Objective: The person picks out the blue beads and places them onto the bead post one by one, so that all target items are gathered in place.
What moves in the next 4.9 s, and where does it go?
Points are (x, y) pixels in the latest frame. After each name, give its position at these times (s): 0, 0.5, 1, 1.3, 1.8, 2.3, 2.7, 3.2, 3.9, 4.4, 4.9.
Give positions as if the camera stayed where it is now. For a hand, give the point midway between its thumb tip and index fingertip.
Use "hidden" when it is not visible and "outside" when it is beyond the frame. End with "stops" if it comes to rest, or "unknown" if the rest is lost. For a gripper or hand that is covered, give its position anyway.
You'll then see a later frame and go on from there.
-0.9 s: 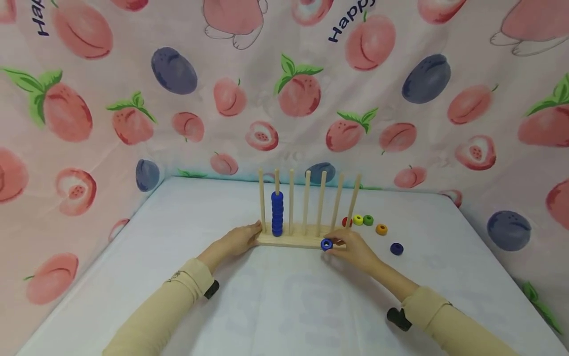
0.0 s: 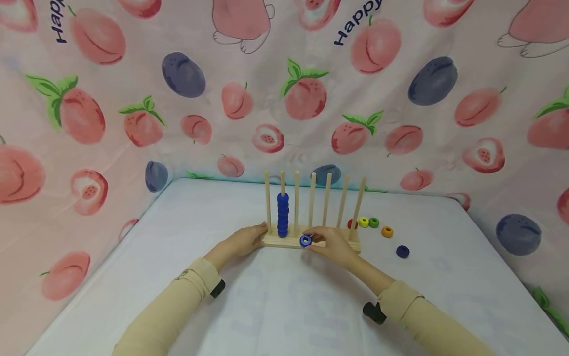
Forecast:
blue wooden bead: (305, 240) (296, 237) (290, 223) (289, 217) (285, 205) (285, 194) (285, 182) (282, 170) stops
right hand: (306, 240) (296, 237) (290, 223) (289, 218) (285, 205) (286, 195) (286, 183) (283, 170) stops

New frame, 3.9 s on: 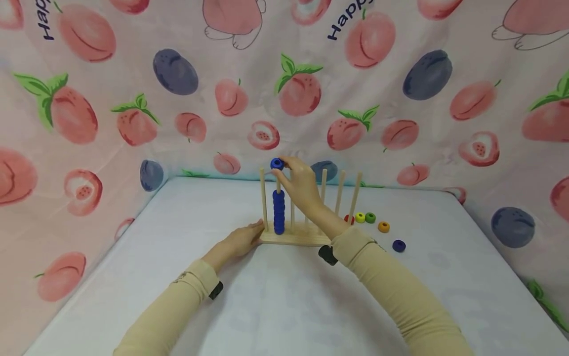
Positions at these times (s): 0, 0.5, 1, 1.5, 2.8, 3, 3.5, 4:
blue wooden bead: (276, 164) (277, 164) (277, 164) (278, 166) (279, 187) stops
right hand: (277, 164) (276, 164) (277, 164) (278, 164) (277, 168) (282, 170) (288, 182) (311, 192)

